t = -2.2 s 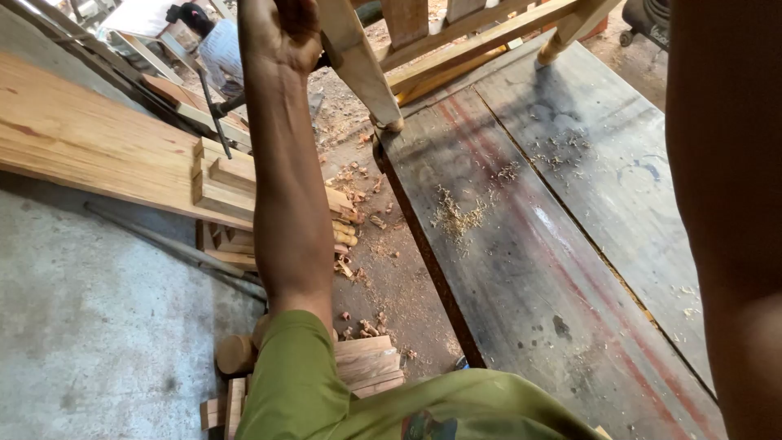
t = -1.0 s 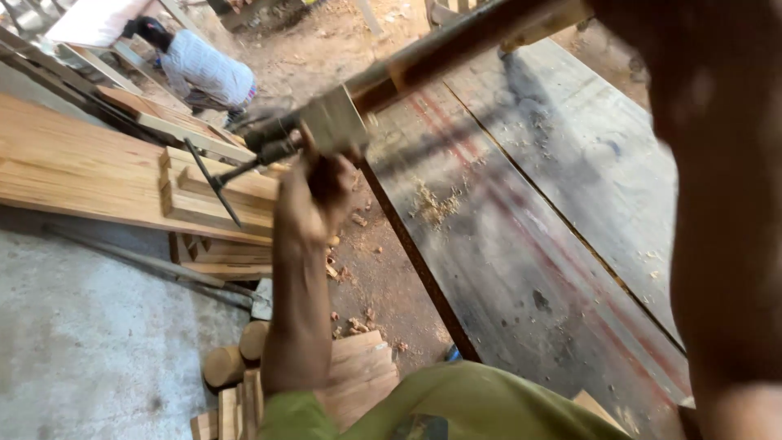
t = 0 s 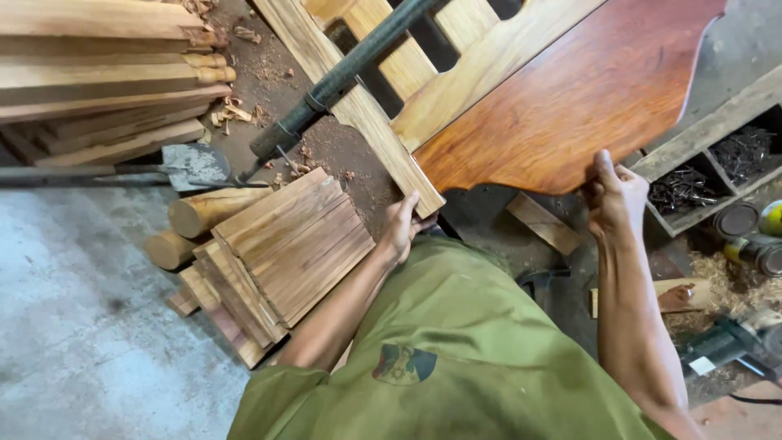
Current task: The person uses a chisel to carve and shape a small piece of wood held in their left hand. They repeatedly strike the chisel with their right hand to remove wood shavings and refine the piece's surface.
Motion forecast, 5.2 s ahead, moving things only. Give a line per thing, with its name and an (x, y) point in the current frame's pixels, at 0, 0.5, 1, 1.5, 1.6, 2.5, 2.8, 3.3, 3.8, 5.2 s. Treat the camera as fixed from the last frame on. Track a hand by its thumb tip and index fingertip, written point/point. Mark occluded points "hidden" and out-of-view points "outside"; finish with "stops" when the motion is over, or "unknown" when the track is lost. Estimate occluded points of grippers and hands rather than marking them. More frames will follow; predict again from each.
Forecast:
wooden headboard with orange panel: (489, 67) (488, 78) (445, 60) stops
metal pipe clamp: (348, 71) (377, 80) (386, 72) (397, 57) (392, 56) (395, 57) (392, 58) (380, 77) (379, 77) (374, 99)
left hand: (418, 196)/(425, 204) (429, 227)/(432, 230) (310, 193)/(298, 183) (310, 173)/(298, 149) (309, 174)/(300, 148) (310, 178)/(298, 145) (307, 174)/(294, 147) (312, 173)/(297, 146) (312, 172)/(299, 144) (590, 319)/(609, 282)
right hand: (603, 153)/(600, 178) (568, 149)/(571, 169) (586, 216)/(586, 216) (496, 300)/(523, 312) (480, 292)/(506, 303) (414, 219)/(429, 220) (418, 211)/(428, 218) (420, 210)/(428, 218) (423, 212)/(429, 218) (642, 349)/(661, 348)

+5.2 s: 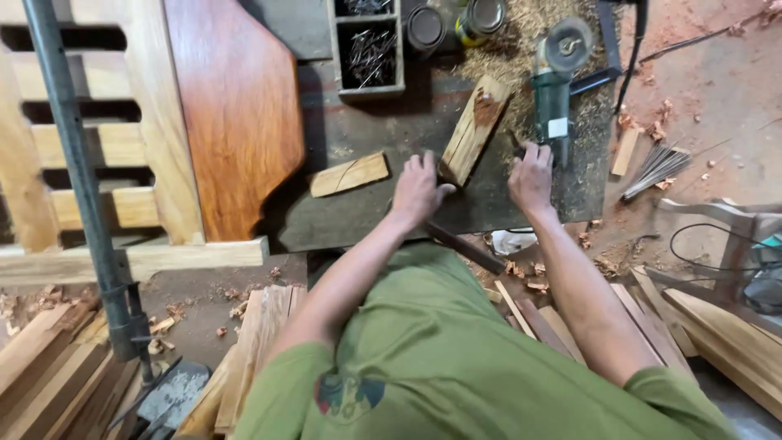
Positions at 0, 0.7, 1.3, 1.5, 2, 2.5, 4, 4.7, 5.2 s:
small wood board with reddish putty: (474, 130) (440, 160) (354, 193) (300, 234) (248, 268) outside (251, 406) (245, 411) (239, 401)
chisel with dark blue handle: (518, 144) (613, 215) (605, 209) (590, 230) (319, 279) (248, 232) (234, 239) (232, 219) (241, 204)
left hand: (450, 192)/(425, 155) (436, 177)/(426, 167) (325, 247)/(336, 226) (265, 290)/(280, 260) (205, 323)/(220, 306) outside outside/(257, 432) outside/(250, 436) outside/(243, 425)
right hand: (514, 162)/(521, 147) (605, 216)/(611, 214) (608, 208)/(602, 212) (594, 214)/(590, 220) (313, 285)/(307, 265) (245, 241)/(241, 233) (241, 244)/(244, 238) (235, 236)/(238, 231) (250, 220)/(241, 227)

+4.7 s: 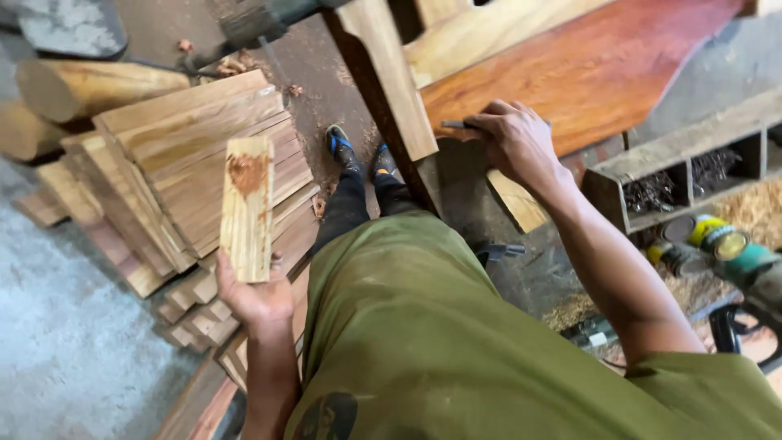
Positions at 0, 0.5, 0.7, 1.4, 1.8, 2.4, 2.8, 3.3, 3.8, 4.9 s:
small wood board with reddish putty: (247, 209) (264, 202) (264, 207) (267, 206) (268, 207) (269, 201) (267, 195) (264, 207) (268, 200) (271, 211)
chisel with dark blue handle: (483, 125) (482, 112) (480, 110) (464, 118) (477, 130) (449, 151) (464, 152) (478, 102) (477, 93) (454, 114)
left hand: (217, 248)/(230, 234) (232, 243)/(245, 225) (234, 248)/(248, 224) (236, 246)/(250, 224) (234, 247)/(250, 229) (236, 240)/(251, 223) (232, 233)/(248, 217) (235, 248)/(250, 222) (239, 245)/(254, 219) (242, 252)/(255, 225)
right hand: (467, 136)/(466, 131) (467, 129)/(453, 118) (467, 132)/(447, 114) (467, 131)/(456, 113) (455, 134)/(456, 130) (445, 160)/(447, 146) (461, 166)/(459, 160) (469, 124)/(447, 107) (464, 118)/(444, 101) (456, 115)/(457, 114)

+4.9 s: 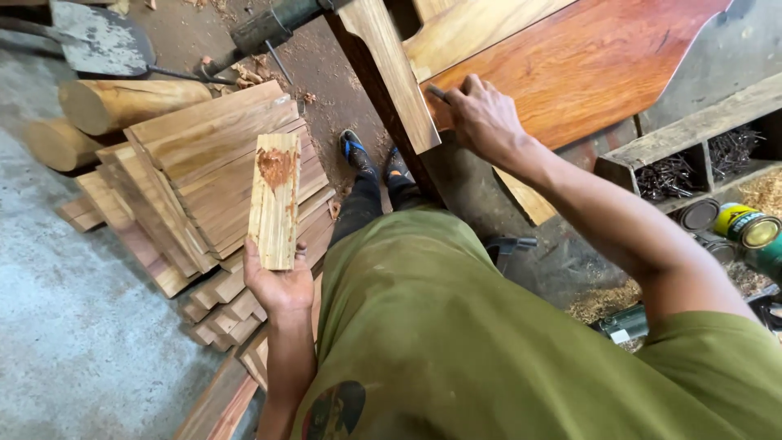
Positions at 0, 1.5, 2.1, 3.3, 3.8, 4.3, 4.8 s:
chisel with dark blue handle: (452, 103) (476, 78) (478, 85) (442, 108) (450, 140) (484, 100) (479, 85)
right hand: (453, 104)/(456, 103) (468, 98)/(446, 91) (467, 109)/(449, 95) (437, 116)/(446, 117) (450, 153)/(455, 153) (471, 109)/(454, 97) (466, 107)/(447, 96)

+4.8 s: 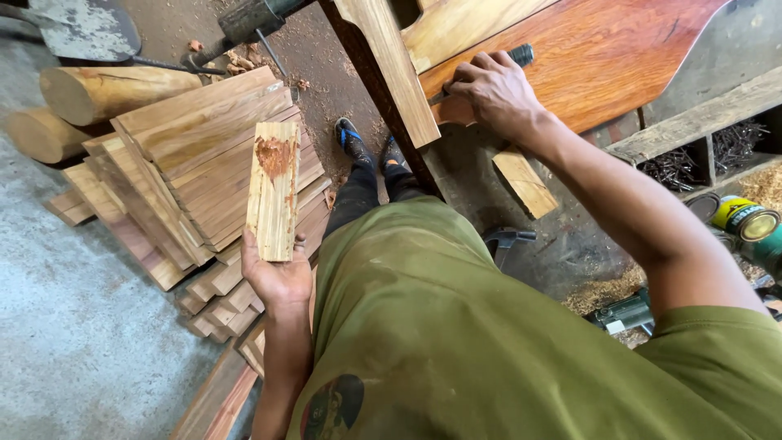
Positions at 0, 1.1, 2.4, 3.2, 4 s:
chisel with dark blue handle: (480, 76) (448, 123) (484, 72) (450, 127) (459, 138)
right hand: (467, 99)/(447, 88) (443, 135)/(451, 136) (456, 116)/(451, 92) (449, 139)/(452, 138) (441, 112)/(462, 129)

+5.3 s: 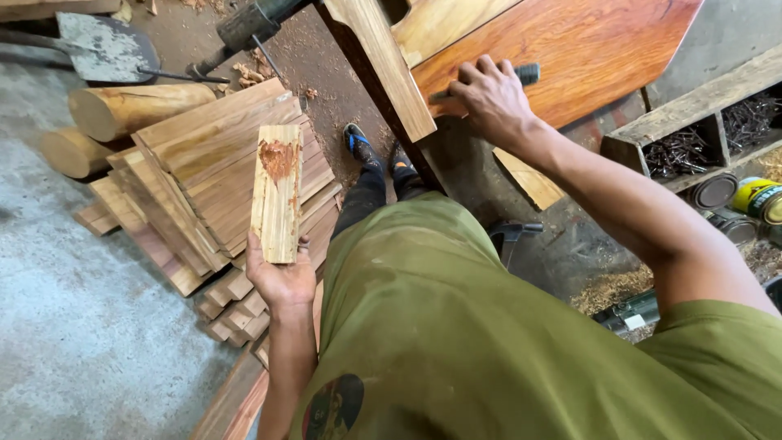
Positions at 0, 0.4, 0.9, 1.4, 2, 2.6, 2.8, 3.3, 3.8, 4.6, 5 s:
small wood board with reddish putty: (276, 193) (284, 194) (277, 180) (339, 154) (354, 149) (290, 151) (289, 168) (290, 165) (292, 161) (283, 152) (323, 151)
chisel with dark blue handle: (484, 86) (448, 122) (451, 127) (380, 160) (400, 165) (441, 97) (434, 93) (437, 109) (452, 132) (439, 103) (365, 132)
left hand: (251, 233)/(266, 213) (256, 230)/(272, 209) (252, 222)/(267, 206) (296, 189)/(312, 177) (312, 184)/(329, 171) (258, 190)/(272, 174) (262, 206)/(275, 191) (261, 203)/(277, 187) (260, 198)/(277, 184) (253, 195)/(268, 182) (285, 188)/(301, 176)
right hand: (463, 118)/(453, 91) (448, 127)/(450, 124) (451, 153)/(453, 149) (370, 163)/(369, 151) (396, 153)/(386, 158) (435, 105)/(445, 102) (429, 102)/(440, 100) (431, 97)/(436, 103) (443, 127)/(452, 131) (431, 108)/(441, 104) (354, 137)/(358, 130)

